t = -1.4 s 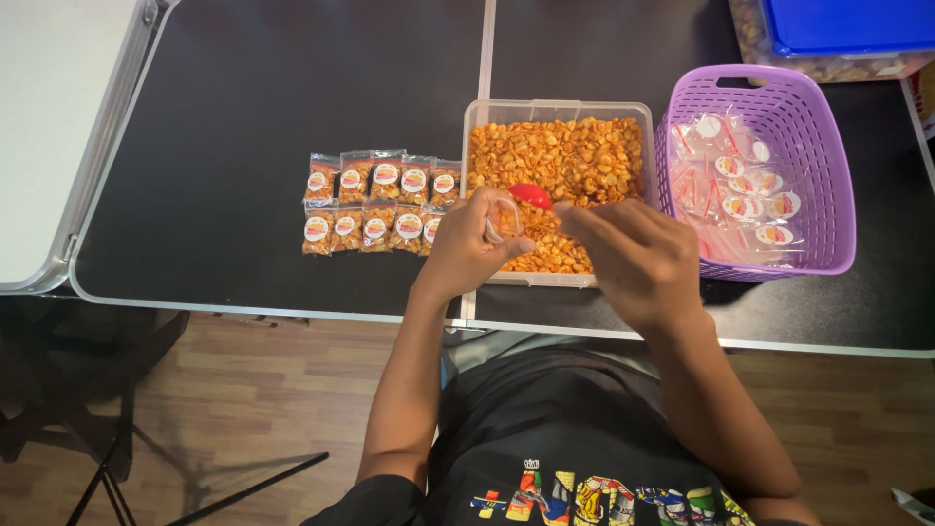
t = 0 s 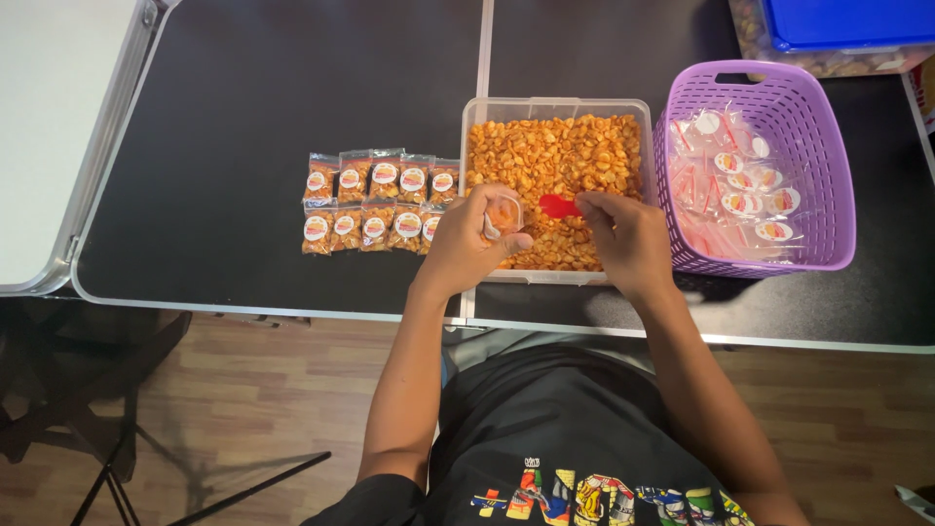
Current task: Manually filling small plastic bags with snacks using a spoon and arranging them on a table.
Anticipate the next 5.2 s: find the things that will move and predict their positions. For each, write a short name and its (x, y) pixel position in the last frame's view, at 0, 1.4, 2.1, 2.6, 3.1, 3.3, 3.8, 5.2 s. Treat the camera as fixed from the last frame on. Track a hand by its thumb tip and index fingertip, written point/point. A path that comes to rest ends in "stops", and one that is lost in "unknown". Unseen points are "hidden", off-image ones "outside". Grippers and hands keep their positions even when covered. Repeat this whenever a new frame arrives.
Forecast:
red plastic spoon: (564, 207) (543, 233) (537, 225) (532, 226) (526, 230) (524, 233) (528, 231) (512, 204)
small clear zip bag with round label: (503, 216) (501, 214) (500, 215) (498, 213) (494, 212) (493, 212) (485, 209) (499, 217)
left hand: (533, 243)/(511, 200) (528, 237)/(503, 201) (528, 237)/(503, 201) (529, 235)/(501, 200) (522, 228)/(498, 200) (518, 224)/(496, 200) (506, 216)/(484, 192) (525, 231)/(503, 200)
right hand: (583, 203)/(579, 199) (562, 223)/(549, 219) (547, 215)/(537, 220) (538, 215)/(532, 217) (523, 219)/(518, 221) (520, 221)/(515, 225) (544, 213)/(538, 219) (558, 227)/(521, 216)

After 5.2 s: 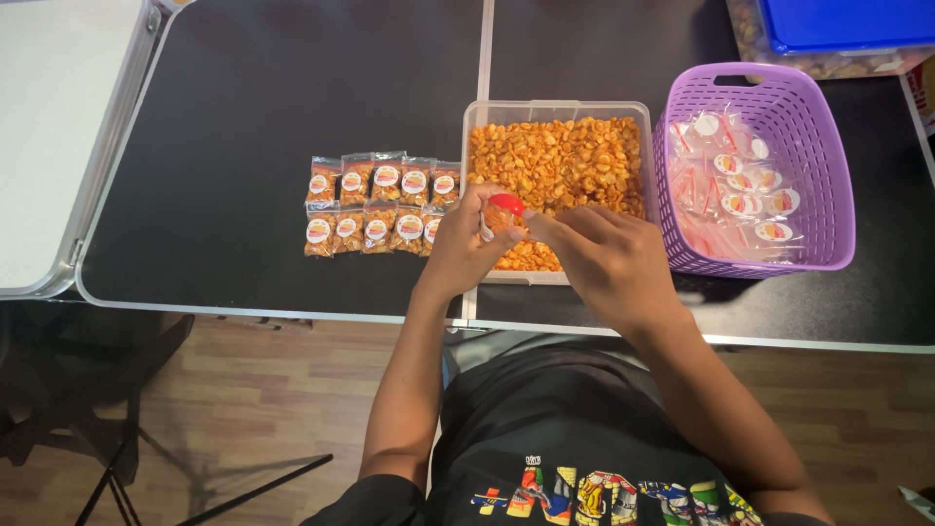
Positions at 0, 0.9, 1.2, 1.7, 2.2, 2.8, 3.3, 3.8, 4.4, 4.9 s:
red plastic spoon: (513, 206) (551, 200) (550, 202) (549, 205) (548, 206) (547, 208) (548, 212) stops
left hand: (526, 233)/(504, 201) (522, 228)/(510, 208) (514, 219)/(511, 209) (532, 236)/(518, 205) (530, 235)/(509, 205) (526, 241)/(499, 201) (526, 233)/(492, 212) (534, 253)/(494, 216) (525, 223)/(518, 198) (519, 227)/(510, 196)
right hand: (558, 228)/(521, 218) (583, 205)/(572, 196) (578, 207)/(567, 197) (578, 208)/(566, 201) (574, 208)/(564, 205) stops

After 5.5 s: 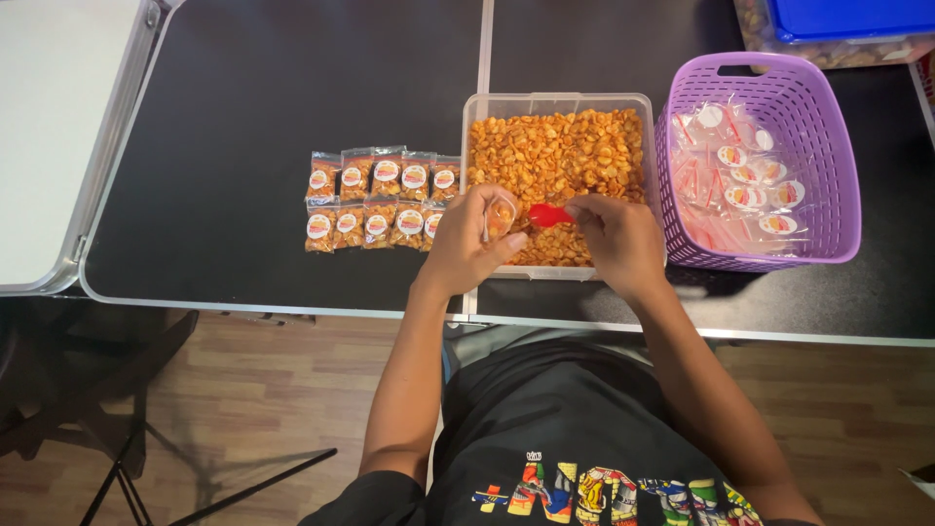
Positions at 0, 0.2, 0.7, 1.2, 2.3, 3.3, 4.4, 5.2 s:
red plastic spoon: (554, 215) (549, 218) (537, 224) (548, 228) (557, 201) (526, 204) (557, 227) (575, 250)
small clear zip bag with round label: (500, 216) (500, 211) (500, 212) (504, 216) (502, 216) (504, 217) (498, 211) (541, 227)
left hand: (529, 243)/(508, 202) (518, 224)/(507, 191) (528, 229)/(506, 193) (530, 235)/(516, 201) (524, 231)/(512, 197) (525, 235)/(507, 209) (522, 231)/(505, 193) (560, 238)/(552, 221)
right hand: (580, 210)/(571, 203) (575, 211)/(562, 205) (565, 222)/(553, 216) (574, 215)/(563, 217) (587, 188)/(579, 191) (560, 229)/(545, 224) (583, 219)/(573, 215) (558, 242)/(562, 216)

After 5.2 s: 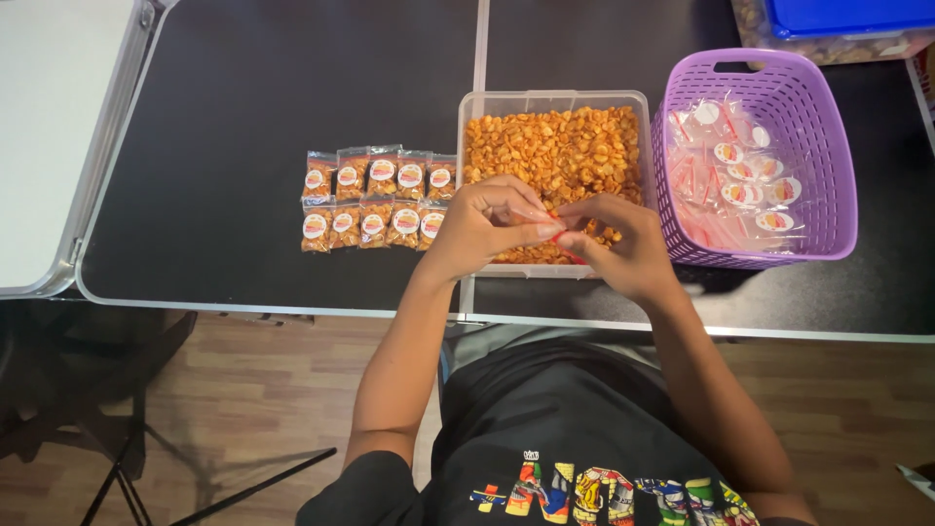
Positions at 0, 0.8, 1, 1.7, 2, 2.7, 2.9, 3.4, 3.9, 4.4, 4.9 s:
left hand: (556, 235)/(548, 218) (562, 247)/(553, 222) (566, 235)/(556, 216) (559, 229)/(563, 207) (559, 231)/(563, 216) (556, 230)/(558, 211) (548, 220)/(550, 202) (546, 217)/(548, 206) (544, 224)/(548, 218) stops
right hand: (554, 238)/(559, 212) (560, 223)/(560, 225) (563, 218)/(561, 221) (562, 219)/(563, 215) (561, 226)/(562, 221) (567, 220)/(569, 220) (577, 211)/(577, 211) (570, 217)/(573, 212) (555, 228)/(559, 218) stops

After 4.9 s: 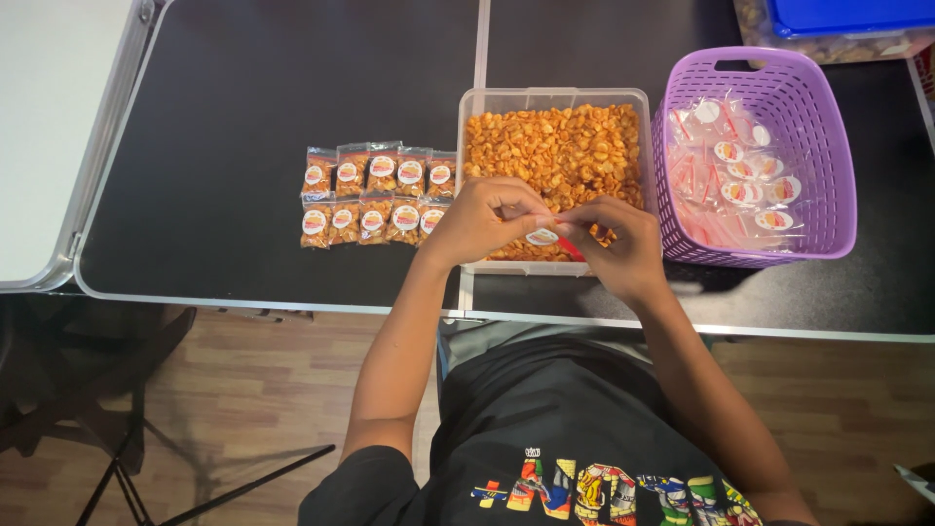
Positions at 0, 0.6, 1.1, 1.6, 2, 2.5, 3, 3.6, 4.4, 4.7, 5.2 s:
right hand: (557, 225)/(558, 220) (565, 219)/(565, 218) (562, 220)/(563, 218) (559, 226)/(560, 220) (561, 224)/(561, 222) (564, 225)/(557, 225) (559, 227)/(557, 228) (556, 232)/(555, 227) (577, 212)/(577, 216) (578, 210)/(581, 215) (569, 221)/(573, 217)

